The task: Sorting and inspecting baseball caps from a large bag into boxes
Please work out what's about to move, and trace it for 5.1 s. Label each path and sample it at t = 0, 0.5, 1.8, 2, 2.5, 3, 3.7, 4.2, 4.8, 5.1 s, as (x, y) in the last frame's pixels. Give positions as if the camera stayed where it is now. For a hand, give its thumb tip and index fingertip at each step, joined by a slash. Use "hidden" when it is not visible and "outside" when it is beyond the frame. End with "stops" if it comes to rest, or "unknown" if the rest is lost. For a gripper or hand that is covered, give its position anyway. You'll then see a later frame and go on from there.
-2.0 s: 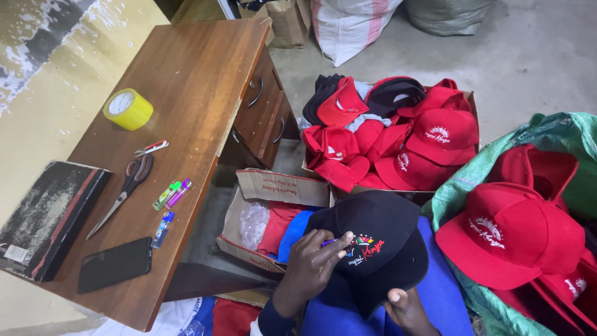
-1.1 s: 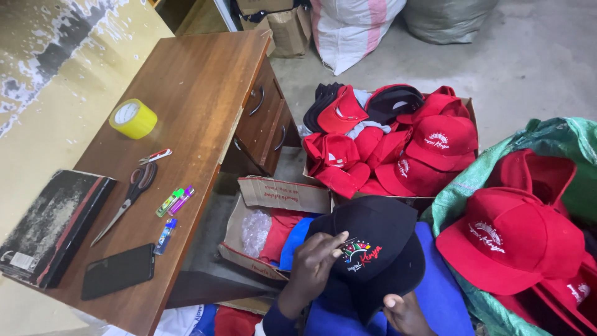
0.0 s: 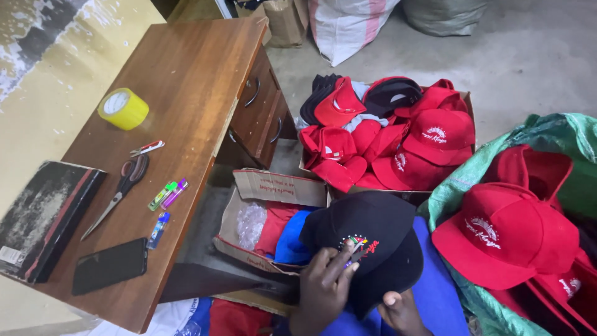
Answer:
purple thread snips: (351, 260) (355, 270) (354, 272) (355, 272) (350, 269) (332, 250) (341, 249) stops
left hand: (353, 268)/(353, 246) (363, 271)/(358, 246) (367, 268)/(366, 247) (368, 268)/(365, 246) (360, 262)/(362, 247) (344, 261)/(347, 240) (348, 261)/(356, 241) (353, 261)/(358, 241) (357, 263)/(365, 252) (352, 258)/(357, 243)
right hand: (391, 297)/(386, 257) (388, 297)/(382, 256) (395, 292)/(387, 250) (395, 291)/(387, 250) (397, 292)/(385, 257) (422, 271)/(394, 244) (406, 271)/(387, 243) (405, 275)/(388, 245) (406, 271)/(388, 240) (407, 273)/(390, 246)

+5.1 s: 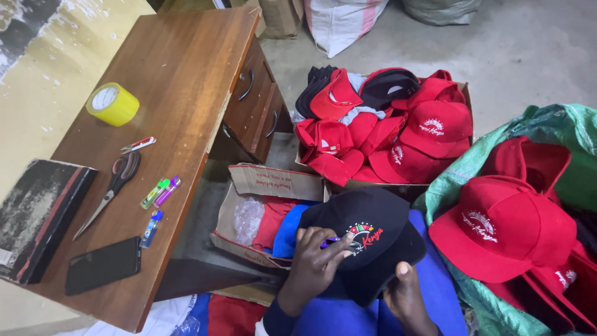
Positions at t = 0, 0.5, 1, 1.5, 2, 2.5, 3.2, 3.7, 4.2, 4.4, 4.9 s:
purple thread snips: (333, 243) (333, 242) (322, 240) (325, 246) (326, 247) (326, 248) (325, 252) (330, 255) (323, 236) stops
left hand: (347, 254)/(352, 238) (349, 253)/(352, 238) (336, 252)/(335, 232) (341, 254)/(336, 235) (341, 256)/(338, 237) (340, 251)/(338, 238) (342, 259)/(336, 240) (344, 264)/(338, 245) (336, 255)/(345, 240) stops
right hand: (402, 267)/(385, 239) (401, 268)/(384, 240) (417, 265)/(394, 244) (418, 264)/(394, 239) (417, 263)/(391, 239) (417, 263)/(390, 239) (421, 263)/(393, 238) (422, 262)/(393, 239) (432, 254)/(398, 232) (431, 254)/(399, 236) (429, 250)/(399, 230)

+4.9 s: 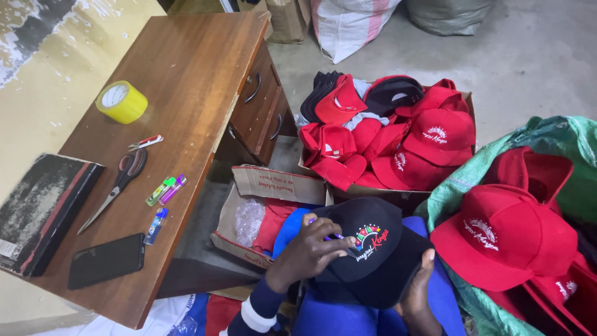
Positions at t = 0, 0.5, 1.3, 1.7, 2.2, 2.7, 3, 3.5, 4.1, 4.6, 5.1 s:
black cap with colourful Kenya logo: (372, 248) (376, 248) (379, 252) (379, 252) (378, 251) (378, 252) (376, 252) (378, 250) (473, 218) (501, 243) (501, 243)
black cap with colourful Kenya logo: hidden hidden hidden hidden hidden hidden hidden hidden (348, 239) (353, 242) (374, 230)
purple thread snips: (331, 236) (335, 234) (335, 237) (336, 237) (337, 237) (337, 239) (336, 240) (335, 238) (329, 238) (339, 269) (365, 284)
left hand: (343, 255)/(352, 244) (341, 251)/(352, 240) (345, 255)/(356, 241) (344, 254)/(356, 243) (347, 253)/(355, 242) (348, 255)/(355, 244) (348, 256)/(354, 246) (349, 253)/(354, 242) (340, 238)/(343, 223) (348, 303)/(360, 265) (383, 267)/(382, 252)
right hand: (433, 254)/(403, 234) (434, 251)/(399, 232) (434, 260)/(399, 239) (432, 261)/(398, 240) (431, 260)/(401, 240) (431, 260)/(400, 239) (428, 259)/(398, 240) (428, 259)/(395, 237) (480, 288)/(474, 264) (501, 273)/(443, 263) (413, 277)/(386, 258)

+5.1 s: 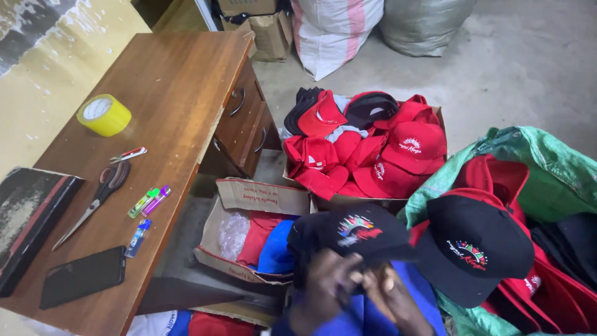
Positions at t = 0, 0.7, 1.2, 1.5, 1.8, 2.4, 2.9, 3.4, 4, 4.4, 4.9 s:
black cap with colourful Kenya logo: (353, 238) (353, 248) (342, 244) (334, 245) (336, 247) (339, 248) (340, 249) stops
purple thread snips: (343, 290) (270, 244) (326, 265) (323, 269) (326, 275) (329, 277) (329, 277) (328, 275) (328, 273) (321, 267) (318, 264)
left hand: (360, 274)/(359, 259) (268, 230)/(269, 211) (330, 274)/(332, 246) (331, 274)/(325, 257) (333, 278)/(329, 257) (337, 281)/(333, 259) (338, 279)/(335, 259) (339, 273)/(339, 253) (337, 275)/(338, 257) (330, 274)/(335, 254) (328, 273)/(335, 254)
right hand: (389, 283)/(365, 267) (383, 284)/(374, 262) (360, 266)/(351, 245) (359, 262)/(345, 251) (366, 261)/(352, 252) (366, 262)/(351, 248) (365, 261)/(351, 246) (364, 260)/(350, 249) (368, 262)/(353, 245) (366, 269)/(357, 248) (364, 267)/(355, 247)

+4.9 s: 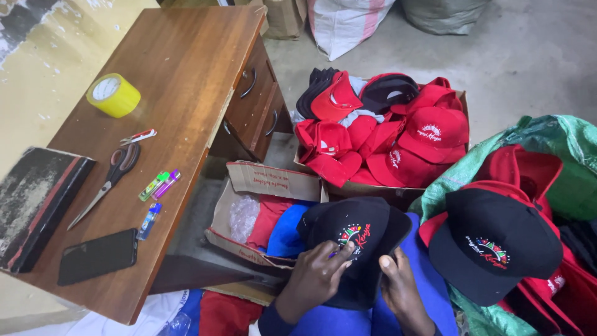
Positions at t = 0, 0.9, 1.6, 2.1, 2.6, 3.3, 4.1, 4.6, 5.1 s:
purple thread snips: (335, 254) (333, 252) (323, 243) (320, 241) (320, 241) (319, 245) (320, 248) (323, 253) (325, 257)
left hand: (345, 264)/(353, 245) (343, 260)/(353, 247) (331, 256)/(343, 239) (327, 255)/(339, 241) (327, 253)/(338, 244) (326, 259)/(336, 245) (329, 259)/(339, 248) stops
right hand: (382, 259)/(372, 237) (384, 271)/(374, 243) (384, 294)/(376, 247) (381, 291)/(372, 248) (377, 292)/(370, 247) (382, 288)/(371, 246) (385, 284)/(372, 244) (391, 275)/(375, 248) (384, 281)/(374, 242)

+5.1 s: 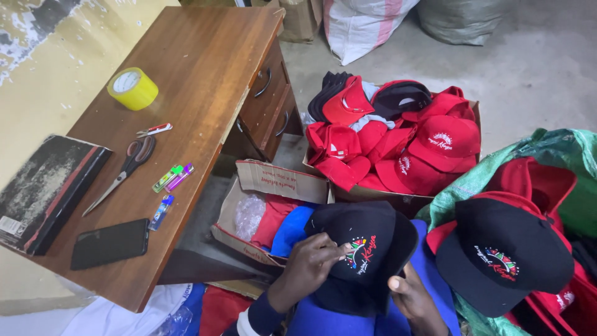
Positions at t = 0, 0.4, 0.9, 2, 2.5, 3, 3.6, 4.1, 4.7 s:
right hand: (391, 284)/(381, 244) (405, 266)/(384, 244) (403, 262)/(384, 249) (405, 264)/(386, 249) stops

